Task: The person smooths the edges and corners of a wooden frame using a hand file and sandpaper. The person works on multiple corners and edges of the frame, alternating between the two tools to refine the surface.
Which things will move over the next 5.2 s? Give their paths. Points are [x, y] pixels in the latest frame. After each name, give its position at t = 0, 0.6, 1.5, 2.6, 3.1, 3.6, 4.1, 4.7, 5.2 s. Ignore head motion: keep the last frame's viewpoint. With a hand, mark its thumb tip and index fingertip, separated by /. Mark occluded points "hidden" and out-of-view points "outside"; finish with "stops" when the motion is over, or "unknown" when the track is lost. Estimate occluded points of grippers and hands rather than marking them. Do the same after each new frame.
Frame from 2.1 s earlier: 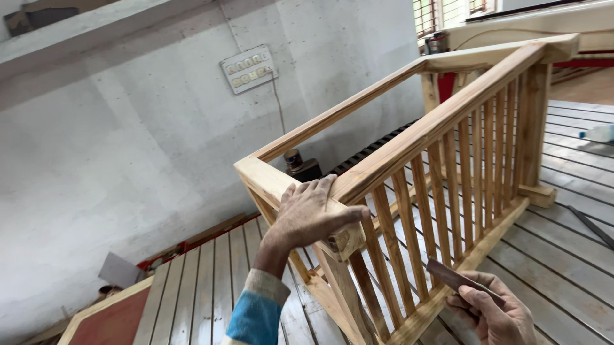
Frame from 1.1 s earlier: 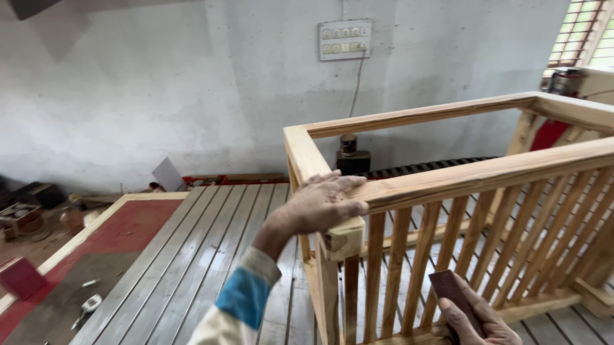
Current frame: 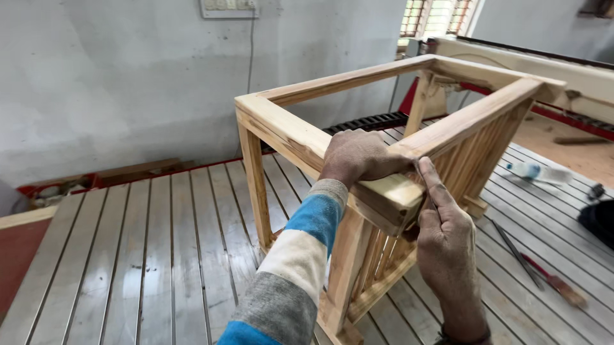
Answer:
folded brown sandpaper piece: [419, 174] hidden hidden [423, 190] [417, 212] [423, 189] [411, 188] [421, 181] [425, 194]
left hand: [418, 165]/[382, 164] [429, 169]/[382, 151] [420, 166]/[381, 171] [421, 171]/[379, 175] [421, 168]/[380, 173] [420, 171]/[375, 176] stops
right hand: [432, 213]/[433, 176] [432, 257]/[435, 199] [436, 238]/[428, 189] [411, 246]/[441, 197] [405, 247]/[437, 202] [409, 241]/[441, 187] [410, 230]/[437, 177] [410, 235]/[436, 186] [419, 242]/[440, 191]

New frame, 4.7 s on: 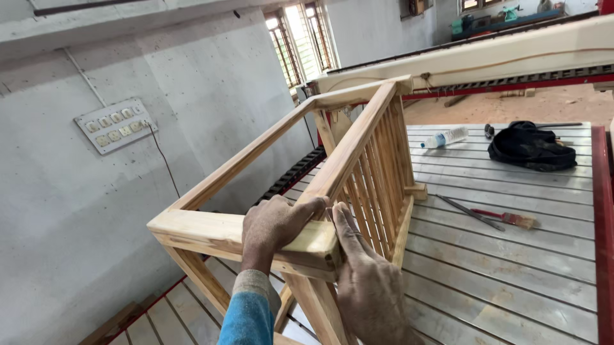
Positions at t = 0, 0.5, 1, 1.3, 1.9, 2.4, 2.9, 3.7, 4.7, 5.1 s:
folded brown sandpaper piece: [331, 217] [336, 227] [333, 225] [331, 223] [327, 220] [324, 221] [331, 222] [321, 223] [326, 238] [320, 226]
left hand: [324, 204]/[302, 228] [327, 204]/[300, 226] [328, 206]/[299, 223] [325, 203]/[301, 226] [327, 205]/[301, 225] [328, 205]/[299, 223] [327, 207]/[303, 225] [328, 203]/[304, 223] [316, 200]/[296, 218] [311, 198]/[295, 220]
right hand: [349, 268]/[342, 215] [356, 271]/[344, 220] [354, 273]/[344, 221] [353, 267]/[338, 223] [356, 262]/[331, 219] [363, 245]/[337, 219] [360, 249]/[331, 222] [366, 247]/[334, 219] [359, 252]/[323, 217] [365, 253]/[325, 222]

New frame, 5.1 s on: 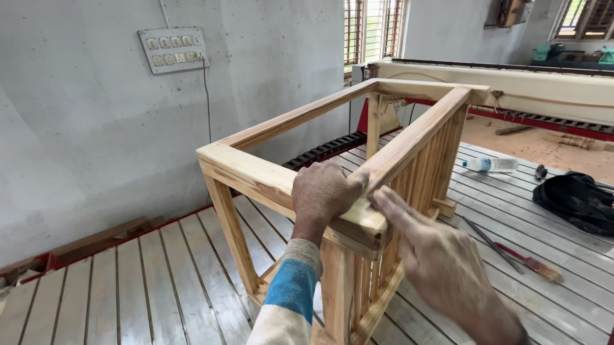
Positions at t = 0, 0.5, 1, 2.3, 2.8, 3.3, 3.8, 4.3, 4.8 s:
folded brown sandpaper piece: [374, 204] [374, 203] [381, 206] [383, 241] [382, 217] [393, 199] [391, 209] [387, 218] [382, 227]
left hand: [367, 176]/[342, 192] [364, 180]/[344, 196] [366, 180]/[343, 192] [364, 180]/[346, 191] [364, 180]/[344, 191] [362, 180]/[345, 193] [360, 179]/[348, 192] [361, 177]/[351, 186] [352, 171]/[345, 180]
right hand: [412, 242]/[380, 202] [413, 237]/[385, 206] [411, 239]/[391, 192] [398, 268]/[399, 222] [402, 260]/[394, 213] [408, 248]/[407, 198] [394, 247]/[398, 205] [403, 249]/[408, 199] [411, 250]/[389, 202]

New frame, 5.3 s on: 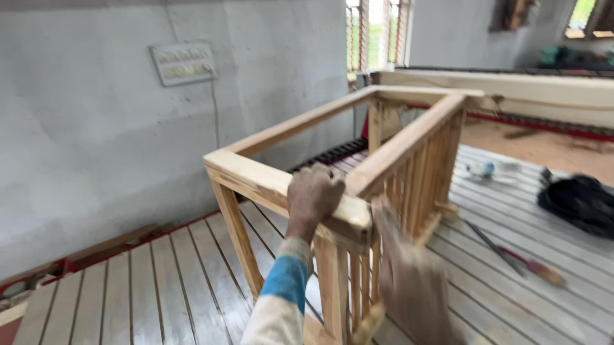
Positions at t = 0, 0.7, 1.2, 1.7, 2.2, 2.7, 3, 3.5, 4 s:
folded brown sandpaper piece: [374, 247] [390, 279] [345, 269] [381, 254] [385, 247] [377, 238] [386, 236] [372, 225] [359, 215]
left hand: [338, 170]/[329, 178] [401, 270]/[352, 249] [353, 270]/[336, 262] [392, 264]/[361, 251] [403, 258]/[376, 249] [398, 249]/[367, 243] [401, 251]/[376, 236] [397, 250]/[369, 232] [385, 244]/[368, 225]
right hand: [391, 256]/[382, 211] [394, 274]/[380, 272] [351, 165]/[347, 170] [342, 180]/[332, 183] [341, 176]/[333, 183] [339, 179]/[332, 185] [332, 179]/[328, 188] [330, 180]/[326, 190] [334, 177]/[332, 189]

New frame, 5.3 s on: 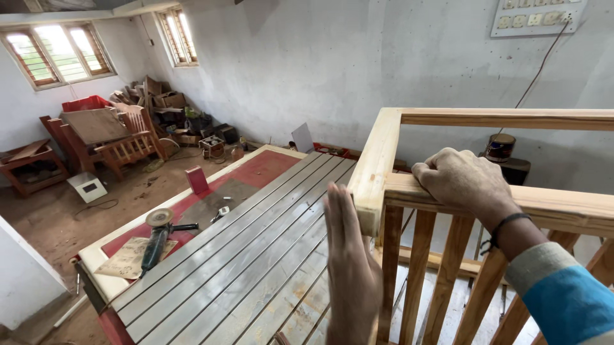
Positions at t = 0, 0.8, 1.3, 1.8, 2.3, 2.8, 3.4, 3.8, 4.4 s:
folded brown sandpaper piece: [350, 197] [345, 195] [342, 193] [342, 193] [349, 209] [346, 199] [347, 207] [342, 179] [339, 188]
left hand: [357, 228]/[338, 182] [333, 247]/[310, 206] [348, 226]/[332, 188] [353, 233]/[332, 193] [362, 231]/[333, 195] [350, 226]/[334, 186] [353, 228]/[331, 190] [359, 211]/[334, 179] [360, 216]/[330, 187]

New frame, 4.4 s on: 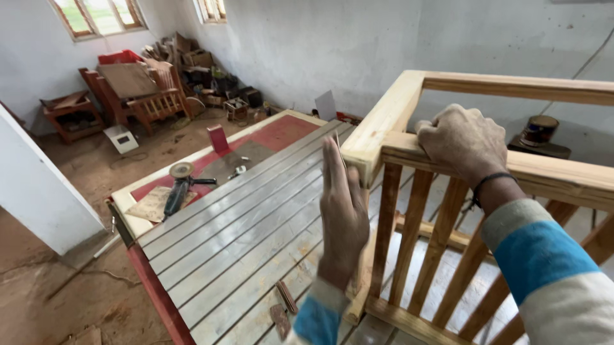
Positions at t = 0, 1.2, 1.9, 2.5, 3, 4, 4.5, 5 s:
folded brown sandpaper piece: [338, 148] hidden [348, 158] [346, 165] [339, 146] [339, 147] [339, 148] [335, 170]
left hand: [354, 174]/[330, 147] [304, 187]/[287, 156] [360, 184]/[341, 152] [358, 187]/[337, 159] [352, 175]/[334, 149] [342, 167]/[331, 143] [348, 174]/[333, 148] [335, 195]/[320, 163]
right hand: [419, 132]/[427, 151] [422, 135]/[427, 151] [418, 134]/[425, 153] [420, 126]/[431, 151] [417, 123]/[426, 147] [417, 127]/[426, 150] [419, 120]/[428, 143] [421, 121]/[427, 147]

